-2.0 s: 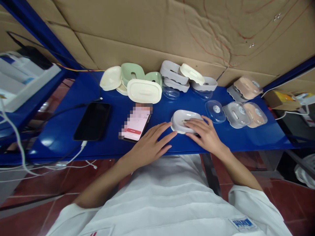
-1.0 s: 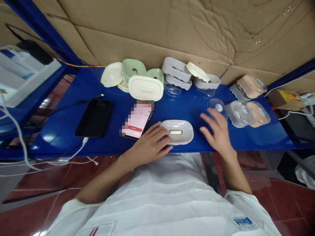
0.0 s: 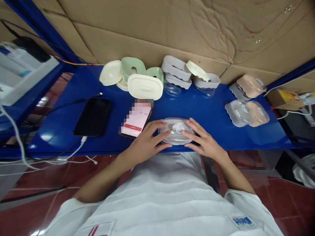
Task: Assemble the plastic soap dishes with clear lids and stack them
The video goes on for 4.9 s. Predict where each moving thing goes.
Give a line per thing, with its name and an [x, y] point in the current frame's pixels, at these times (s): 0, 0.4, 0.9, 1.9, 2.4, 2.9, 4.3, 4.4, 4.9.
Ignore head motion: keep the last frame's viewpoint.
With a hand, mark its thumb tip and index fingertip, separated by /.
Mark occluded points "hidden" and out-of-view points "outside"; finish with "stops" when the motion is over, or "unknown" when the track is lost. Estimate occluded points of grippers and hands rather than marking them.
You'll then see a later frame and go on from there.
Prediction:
grey soap dish with cream base: [176, 132] [180, 129] [227, 88] [226, 92] stops
clear plastic lid: [177, 128] [181, 124] [228, 85] [227, 88] stops
cream soap dish base: [145, 87] [145, 87] [145, 87] [156, 87] [182, 107] [176, 115] [172, 126] stops
green slotted soap dish: [133, 67] [133, 67] [133, 67] [133, 67] [132, 68] [160, 93] [171, 116] stops
left hand: [171, 144]/[172, 134] [170, 143]/[172, 131] [170, 143]/[172, 137] [170, 145]/[172, 141] [139, 83]/[138, 73] [151, 109]/[154, 100] [165, 125]/[165, 122] [164, 126]/[165, 123] [164, 128]/[164, 123]
right hand: [187, 145]/[181, 133] [192, 140]/[189, 124] [224, 93]/[232, 83] [164, 83]/[159, 79] [193, 101]/[189, 98] [176, 126]/[170, 121] [179, 128]/[173, 121] [180, 120]/[172, 114] [179, 100]/[187, 92]

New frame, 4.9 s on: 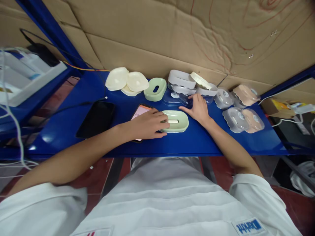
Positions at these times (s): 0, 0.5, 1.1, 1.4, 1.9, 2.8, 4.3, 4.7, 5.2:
green slotted soap dish: [174, 121] [173, 119] [172, 120] [172, 119] [194, 109] [229, 92] stops
clear plastic lid: [180, 98] [181, 104] [172, 115] [172, 114] [195, 104] [231, 89] stops
grey slotted soap dish: [182, 79] [182, 79] [182, 79] [182, 79] [182, 79] [182, 79] [183, 129] [183, 105] [181, 130]
cream soap dish base: [201, 81] [201, 81] [201, 81] [201, 81] [201, 81] [201, 81] [201, 85] [187, 126] [182, 131]
left hand: [165, 132]/[165, 128] [164, 124]/[169, 115] [163, 125]/[164, 117] [164, 124]/[166, 116] [166, 122]/[175, 111] [165, 120]/[169, 108] [169, 127]/[171, 130] [170, 118]/[170, 114] [172, 142]/[175, 138]
right hand: [180, 106]/[188, 99] [187, 115]/[191, 106] [179, 131]/[174, 116] [178, 131]/[174, 115] unknown

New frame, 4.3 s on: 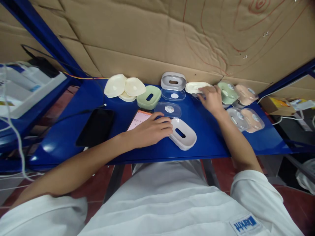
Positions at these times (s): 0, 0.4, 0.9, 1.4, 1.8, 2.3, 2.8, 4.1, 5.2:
grey slotted soap dish: [182, 133] [180, 109] [179, 134] [179, 133] [178, 133] [174, 129] [173, 128] [243, 115] [243, 115]
cream soap dish base: [198, 88] [185, 131] [179, 137] [178, 134] [177, 134] hidden hidden hidden hidden
clear plastic lid: [168, 109] [168, 109] [168, 109] [168, 109] [168, 111] [174, 122] [172, 125] [246, 112] [246, 112]
clear plastic lid: [173, 94] [173, 94] [173, 94] [173, 94] [173, 94] [173, 94] [173, 94] [173, 94] [174, 125]
left hand: [168, 131]/[170, 134] [168, 122]/[168, 118] [171, 146]/[174, 142] [169, 141]/[171, 142] [168, 142]/[170, 142] [166, 132]/[174, 120] [166, 134]/[172, 126] [166, 132]/[170, 127] [165, 133]/[170, 123]
right hand: [198, 94]/[198, 89] [186, 141]/[184, 137] [185, 149]/[181, 139] [182, 147]/[179, 143] [183, 118]/[177, 108] [185, 129]/[179, 115] [179, 139]/[173, 124] [212, 112]/[217, 99] [203, 99]/[202, 90]

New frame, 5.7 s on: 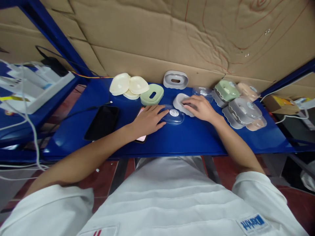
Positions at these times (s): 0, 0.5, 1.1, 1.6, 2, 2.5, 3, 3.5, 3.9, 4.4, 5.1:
grey slotted soap dish: [175, 80] [179, 81] [177, 126] [184, 123] [176, 123] [173, 121] [182, 115] [187, 113] [175, 121] stops
cream soap dish base: [138, 85] [138, 85] [138, 85] [138, 85] [138, 85] [139, 84] [157, 91] [176, 124] [174, 131] [176, 120] [174, 121]
clear plastic lid: [172, 115] [171, 114] [175, 102] stops
grey slotted soap dish: [185, 104] [183, 100] [183, 100] [187, 98] [189, 95] [189, 95] [189, 95] [189, 95] [189, 95] [188, 94] [190, 96]
left hand: [164, 121]/[169, 112] [165, 121]/[168, 111] [158, 106]/[168, 98] [171, 135]/[180, 129] [169, 131]/[169, 128] [147, 97]/[148, 87] [152, 101]/[155, 98] [160, 124]/[166, 126] [166, 132]/[173, 127] [165, 128]/[169, 128] [161, 108]/[164, 102]
right hand: [185, 104]/[182, 100] [181, 85]/[182, 80] [175, 137]/[175, 130] [185, 107]/[185, 100] [193, 103]/[188, 98] [176, 136]/[172, 125] [185, 122]/[185, 120] [191, 118]/[191, 117] [181, 132]/[177, 129] [189, 106]/[190, 94] [188, 112]/[179, 108]

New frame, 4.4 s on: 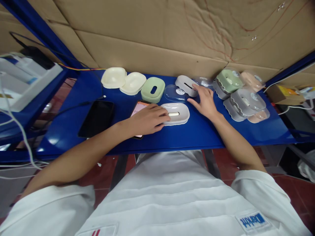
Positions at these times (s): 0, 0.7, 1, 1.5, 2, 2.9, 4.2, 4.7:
grey slotted soap dish: [175, 113] [173, 115] [173, 115] [174, 118] [171, 117] [175, 113] [239, 74] [239, 74]
clear plastic lid: [176, 93] [175, 93] [175, 94] [178, 99] [171, 113] [175, 109] [242, 69] [242, 69]
grey slotted soap dish: [188, 86] [189, 88] [189, 88] [189, 88] [189, 88] [189, 88] [179, 95] [185, 94]
left hand: [163, 123]/[167, 122] [159, 102]/[161, 96] [165, 112]/[167, 107] [167, 128]/[168, 122] [164, 121]/[169, 113] [163, 118]/[170, 111] [160, 108]/[162, 97] [134, 92]/[137, 91]
right hand: [188, 99]/[190, 86] [187, 105]/[178, 101] [186, 104]/[179, 95] [185, 106]/[180, 99] [176, 128]/[168, 114] [177, 124]/[172, 105] [186, 107]/[182, 100] [187, 101]/[187, 98]

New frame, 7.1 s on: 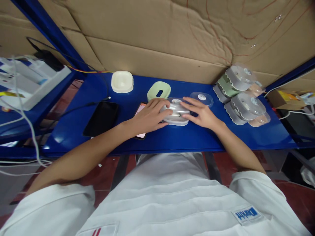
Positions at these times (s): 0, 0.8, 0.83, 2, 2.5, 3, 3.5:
grey slotted soap dish: [175, 117] [175, 113] [176, 112] [261, 81] stops
clear plastic lid: [176, 108] [175, 107] [176, 107] [263, 76] stops
green slotted soap dish: [159, 92] [159, 92] [159, 92] [160, 93] [160, 93] [167, 97] [187, 97]
cream soap dish base: [122, 82] [122, 82] [122, 82] [122, 82] [123, 80] [152, 89] [178, 110]
left hand: [166, 120]/[170, 115] [166, 119]/[171, 114] [167, 118]/[171, 113] [161, 105]/[162, 97] [144, 91]/[144, 83] [148, 93]/[151, 95] [166, 117]/[169, 113]
right hand: [183, 116]/[178, 102] [181, 123]/[176, 105] [182, 122]/[177, 104] [258, 74]/[270, 58] [193, 105]/[190, 93] [172, 107]/[165, 99] [186, 107]/[183, 100]

